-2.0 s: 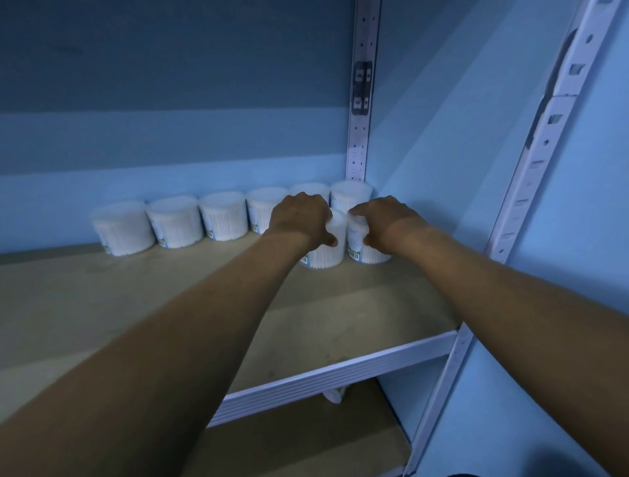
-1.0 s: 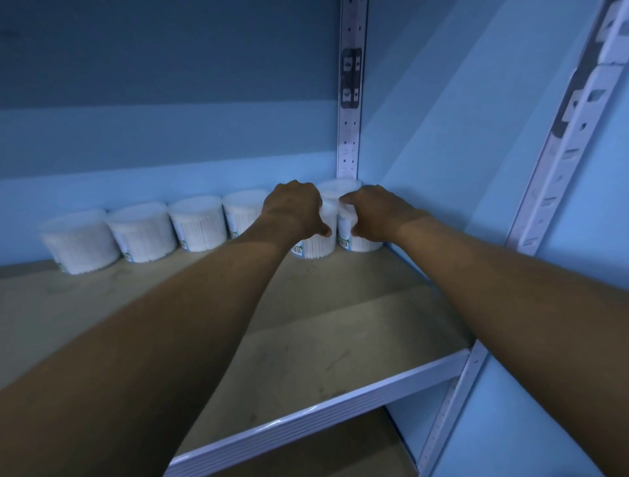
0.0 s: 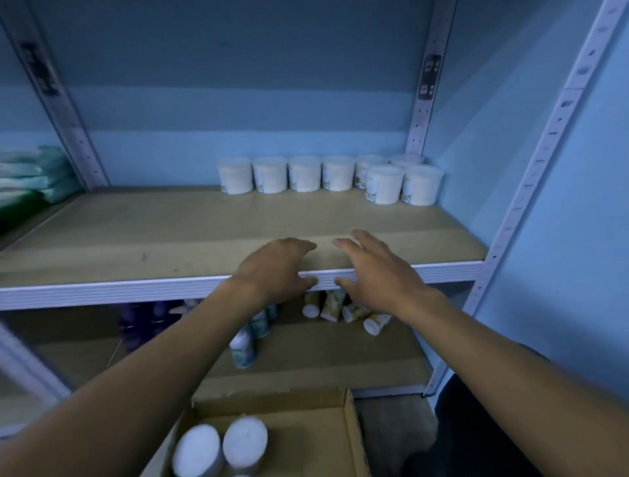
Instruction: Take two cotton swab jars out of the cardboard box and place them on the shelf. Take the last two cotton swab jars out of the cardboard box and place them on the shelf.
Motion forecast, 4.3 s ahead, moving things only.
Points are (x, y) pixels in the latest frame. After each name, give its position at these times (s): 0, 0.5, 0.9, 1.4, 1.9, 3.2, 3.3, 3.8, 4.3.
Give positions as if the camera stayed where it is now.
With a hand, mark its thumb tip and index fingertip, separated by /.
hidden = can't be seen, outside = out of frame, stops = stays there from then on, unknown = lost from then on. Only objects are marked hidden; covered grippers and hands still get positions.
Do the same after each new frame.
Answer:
white cotton swab jar: hidden outside outside outside outside (234, 465) (232, 453) (236, 346) (297, 250)
white cotton swab jar: hidden outside outside outside outside (190, 475) (186, 468) (160, 365) (231, 254)
left hand: (316, 278)/(315, 240) (262, 385)/(263, 328) (220, 455)/(216, 401) outside/(197, 462) outside outside/(195, 438) outside/(195, 424) (196, 347)/(183, 308) (266, 247)/(245, 206)
right hand: (338, 277)/(336, 237) (291, 380)/(292, 322) (258, 442)/(257, 385) outside/(220, 471) outside outside/(223, 432) outside/(224, 414) (227, 355)/(233, 306) (280, 252)/(293, 206)

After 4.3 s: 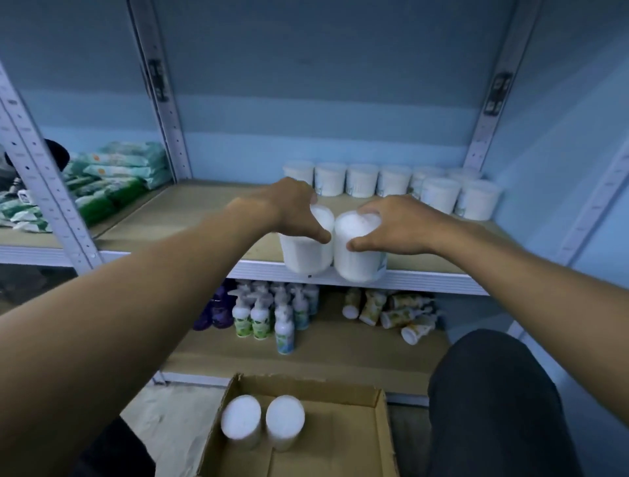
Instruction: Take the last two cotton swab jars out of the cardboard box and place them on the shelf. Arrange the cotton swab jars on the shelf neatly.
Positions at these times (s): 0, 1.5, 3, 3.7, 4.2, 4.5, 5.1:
white cotton swab jar: (359, 246) (405, 225) (398, 199) (402, 196) stops
white cotton swab jar: (307, 242) (366, 221) (365, 198) stops
left hand: (334, 239)/(315, 204) (379, 221)/(375, 200) (379, 192)/(370, 179) (356, 219)/(346, 193) (326, 273)/(315, 237) (294, 339)/(286, 295) (263, 413)/(254, 375)
right hand: (346, 245)/(357, 207) (419, 220)/(405, 209) (402, 195)/(392, 174) (374, 222)/(381, 190) (341, 277)/(350, 239) (322, 334)/(335, 288) (281, 412)/(287, 359)

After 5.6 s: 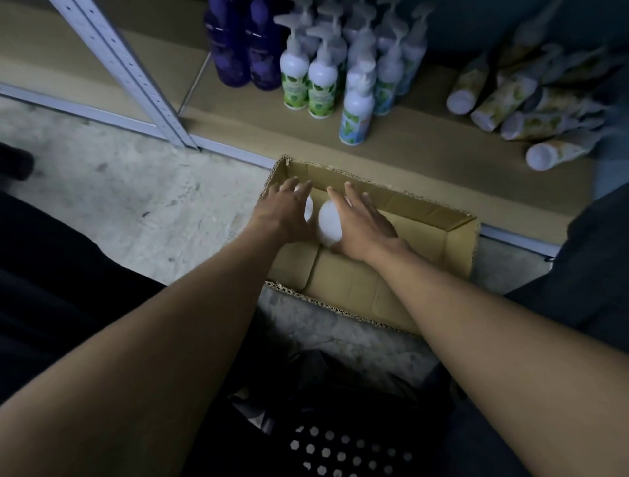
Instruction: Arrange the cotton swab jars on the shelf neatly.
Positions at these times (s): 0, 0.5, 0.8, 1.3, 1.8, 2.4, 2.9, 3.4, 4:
white cotton swab jar: (332, 221) (332, 219) (335, 218) (345, 201) (380, 159) hidden outside outside outside
white cotton swab jar: (299, 208) (300, 206) (300, 212) (301, 204) (297, 174) hidden hidden hidden outside
left hand: (312, 228)/(308, 179) (300, 223)/(300, 177) (298, 229)/(301, 182) (294, 226)/(307, 164) (315, 177)/(315, 85) unknown
right hand: (337, 244)/(333, 186) (346, 238)/(328, 196) (346, 236)/(331, 193) (343, 226)/(343, 165) (376, 174)/(378, 93) unknown

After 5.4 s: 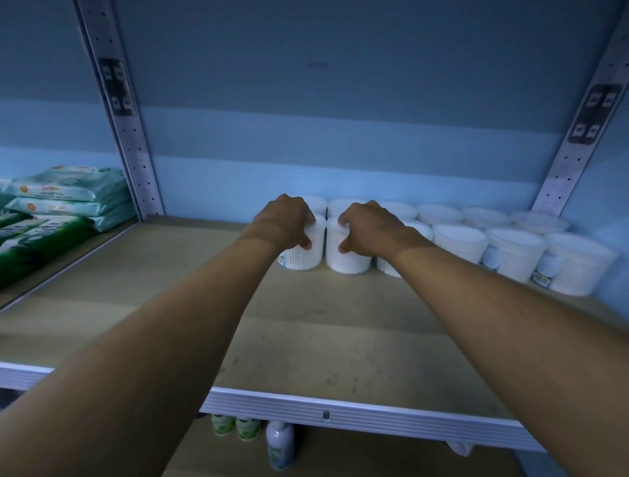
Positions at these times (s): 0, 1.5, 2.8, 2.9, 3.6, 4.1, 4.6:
white cotton swab jar: (574, 265) (574, 265) (569, 268) (571, 269) (603, 296) (621, 318) outside
white cotton swab jar: (512, 255) (512, 255) (510, 259) (510, 260) (522, 281) (531, 302) (544, 327)
left hand: (309, 244)/(309, 218) (439, 255)/(431, 232) (534, 276)/(531, 238) (530, 280)/(529, 236) (551, 297)/(549, 253) (569, 323)/(558, 272) (589, 359)/(566, 297)
right hand: (342, 246)/(346, 224) (469, 270)/(464, 225) (546, 268)/(556, 236) (551, 271)/(558, 236) (584, 298)/(575, 252) (601, 322)/(585, 267) outside/(603, 285)

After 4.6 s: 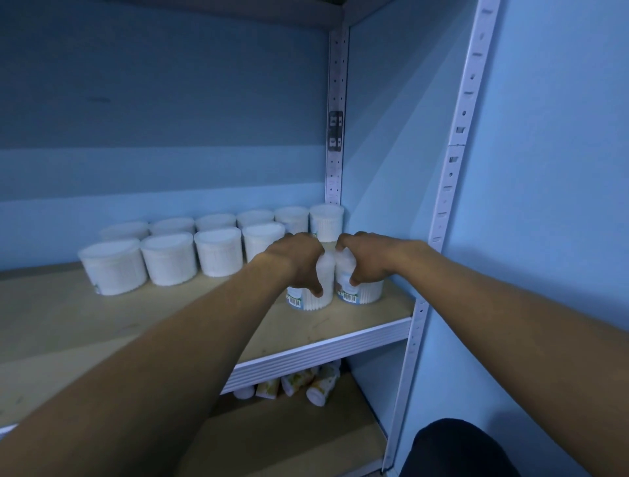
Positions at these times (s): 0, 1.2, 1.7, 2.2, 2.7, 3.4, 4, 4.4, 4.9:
white cotton swab jar: (359, 277) (368, 280) (372, 284) (376, 286) (384, 290) (384, 288) (384, 287) (383, 287) (373, 299)
white cotton swab jar: (311, 283) (318, 288) (321, 295) (323, 295) (330, 296) stops
left hand: (324, 295)/(317, 259) (335, 294)/(321, 242) (352, 290)/(312, 267) (346, 288)/(319, 262) (362, 290)/(321, 270) (366, 288)/(319, 261) (362, 292)/(321, 270) (367, 288)/(321, 264) (359, 262)/(310, 258)
right hand: (351, 283)/(340, 245) (354, 277)/(344, 239) (384, 282)/(344, 253) (370, 285)/(349, 254) (394, 289)/(356, 260) (391, 289)/(353, 254) (386, 287)/(354, 258) (387, 286)/(353, 258) (373, 270)/(345, 243)

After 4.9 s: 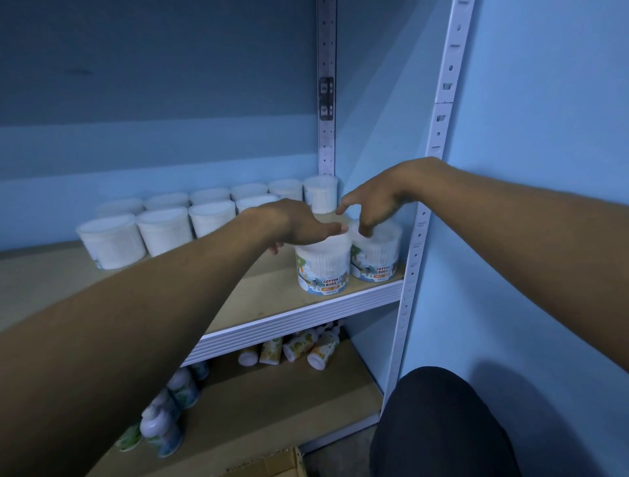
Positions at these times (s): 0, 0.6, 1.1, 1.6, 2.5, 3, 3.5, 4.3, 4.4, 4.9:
white cotton swab jar: (257, 208) (257, 208) (257, 208) (253, 220) (249, 244) (244, 268) (244, 269) (251, 272) (253, 273) (257, 273)
white cotton swab jar: (213, 219) (213, 219) (213, 219) (214, 227) (200, 253) (182, 276) (182, 278) (178, 280) (179, 281) (183, 286)
left hand: (350, 226)/(303, 227) (239, 228)/(222, 212) (227, 219)/(218, 200) (234, 217)/(227, 198) (225, 240)/(218, 215) (209, 266)/(207, 232) (214, 261)/(187, 238) (214, 264)/(185, 242) (213, 266)/(185, 249) (220, 270)/(198, 246)
right hand: (365, 235)/(337, 210) (278, 221)/(268, 198) (247, 220)/(244, 187) (248, 220)/(235, 196) (249, 245)/(228, 214) (227, 276)/(236, 236) (265, 268)/(230, 233) (253, 275)/(229, 237) (252, 275)/(231, 243) (252, 273)/(239, 241)

